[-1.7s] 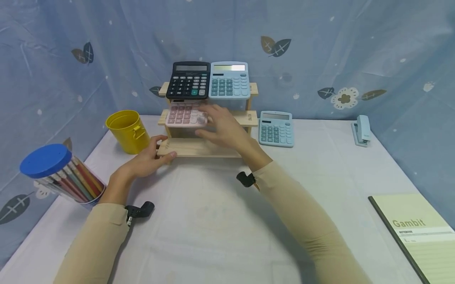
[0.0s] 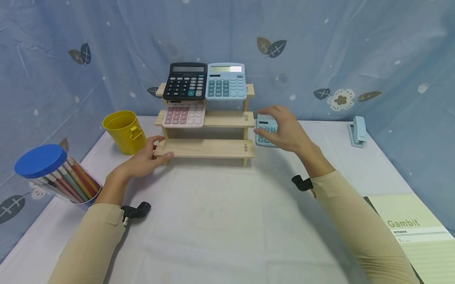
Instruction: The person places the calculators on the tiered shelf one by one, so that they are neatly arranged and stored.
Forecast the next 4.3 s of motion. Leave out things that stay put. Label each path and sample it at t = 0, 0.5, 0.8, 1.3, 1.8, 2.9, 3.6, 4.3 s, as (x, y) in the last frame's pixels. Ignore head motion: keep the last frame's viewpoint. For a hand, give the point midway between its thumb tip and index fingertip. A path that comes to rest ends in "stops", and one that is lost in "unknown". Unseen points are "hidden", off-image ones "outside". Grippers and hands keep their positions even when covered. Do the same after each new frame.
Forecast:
light blue calculator: (272, 130) (272, 130) (272, 130) (272, 129) (272, 129) (274, 129) (280, 123) (275, 122)
right hand: (258, 123) (265, 120) (268, 119) (267, 118) (265, 122) (276, 122) (282, 118) (278, 120)

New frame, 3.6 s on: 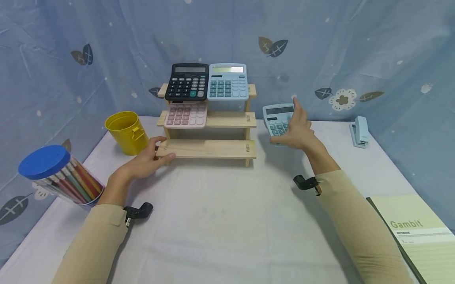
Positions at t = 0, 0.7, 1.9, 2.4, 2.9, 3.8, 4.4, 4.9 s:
light blue calculator: (282, 123) (277, 122) (242, 128) (233, 126) (230, 120) (226, 116) stops
right hand: (284, 119) (280, 121) (243, 131) (232, 128) (225, 125) (222, 120) stops

